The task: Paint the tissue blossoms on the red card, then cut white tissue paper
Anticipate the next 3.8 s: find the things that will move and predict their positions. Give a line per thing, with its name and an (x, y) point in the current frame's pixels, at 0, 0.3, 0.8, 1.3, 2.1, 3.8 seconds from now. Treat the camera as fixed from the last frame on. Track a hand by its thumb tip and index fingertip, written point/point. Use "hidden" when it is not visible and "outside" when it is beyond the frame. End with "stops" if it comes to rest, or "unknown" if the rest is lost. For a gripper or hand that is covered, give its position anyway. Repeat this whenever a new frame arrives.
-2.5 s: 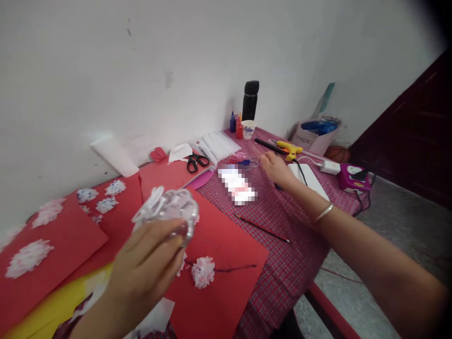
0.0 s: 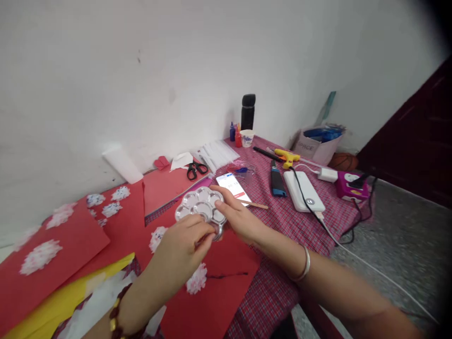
silver flower-shaped palette stack: (201, 209) (212, 200) (204, 198) (205, 199) (227, 219) (224, 194)
left hand: (210, 232)/(216, 239) (216, 228)/(222, 237) (212, 218)/(215, 226) (225, 225)/(226, 232) (233, 245)/(232, 246) (197, 209)/(196, 211)
right hand: (214, 201)/(209, 189) (224, 195)/(220, 182) (218, 204)/(216, 191) (232, 190)/(217, 203) (238, 214)/(212, 192) (218, 212)/(221, 175)

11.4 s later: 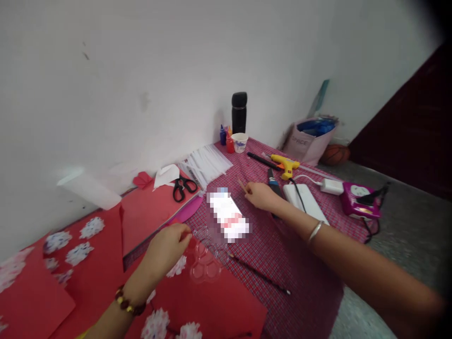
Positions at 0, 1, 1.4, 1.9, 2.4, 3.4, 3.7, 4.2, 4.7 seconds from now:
clear plastic flower-shaped palette: (208, 254) (210, 248) (209, 260) (209, 260) (209, 260) (200, 256) (201, 261) (194, 282) (204, 276)
white paper cup with blue print: (240, 142) (243, 140) (236, 151) (211, 203) (206, 227) (220, 229) (220, 232) (214, 241) (214, 249)
left hand: (188, 234)/(190, 238) (193, 237)/(189, 245) (209, 206)/(196, 184) (221, 221)/(216, 198) (198, 250)/(195, 222) (186, 246)/(179, 250) (188, 247)/(187, 245) (185, 251)/(191, 247) (193, 246)/(199, 241)
right hand: (246, 195)/(249, 196) (248, 140)/(247, 140) (242, 152)/(245, 152) (212, 221)/(215, 178) (196, 251)/(197, 222) (219, 241)/(210, 230) (223, 240)/(209, 233) (213, 250)/(201, 242) (215, 254)/(200, 251)

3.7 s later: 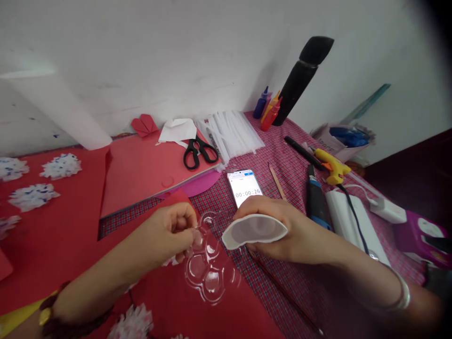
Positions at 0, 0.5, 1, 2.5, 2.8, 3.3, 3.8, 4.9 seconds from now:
clear plastic flower-shaped palette: (210, 259) (197, 288) (213, 283) (193, 246) (197, 236) (206, 223) (206, 227) (237, 220)
white paper cup with blue print: (254, 232) (247, 245) (244, 256) (290, 142) (287, 143) stops
smartphone with lit screen: (245, 188) (245, 188) (245, 188) (245, 188) (245, 188) (245, 188) (250, 201) (272, 188)
left hand: (196, 235)/(193, 231) (190, 240)/(199, 236) (204, 238)/(213, 232) (188, 213)/(186, 209) (188, 208)/(187, 204) (192, 205)/(191, 198) (190, 205)/(191, 206) (220, 197)/(222, 198)
right hand: (254, 243)/(238, 229) (242, 256)/(227, 241) (242, 262)/(222, 254) (288, 136)/(298, 131) (283, 139)/(299, 133) (297, 144)/(321, 128) (247, 238)/(243, 199) (283, 211)/(276, 177)

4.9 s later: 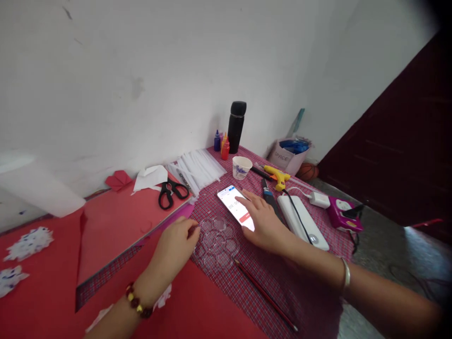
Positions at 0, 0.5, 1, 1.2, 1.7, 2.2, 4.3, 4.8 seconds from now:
red paint bottle: (225, 148) (225, 148) (224, 150) (220, 148) (175, 226) (173, 243) (237, 157) hidden
left hand: (195, 227)/(199, 227) (156, 271)/(160, 256) (143, 277)/(146, 263) (149, 264)/(152, 255) (188, 230)/(185, 220) (198, 256)/(189, 256) unknown
right hand: (247, 224)/(235, 198) (228, 143)/(231, 142) (224, 144)/(228, 143) (218, 140)/(224, 142) (156, 210)/(174, 212) (154, 248)/(167, 245) (214, 131)/(216, 131) (219, 130)/(220, 129)

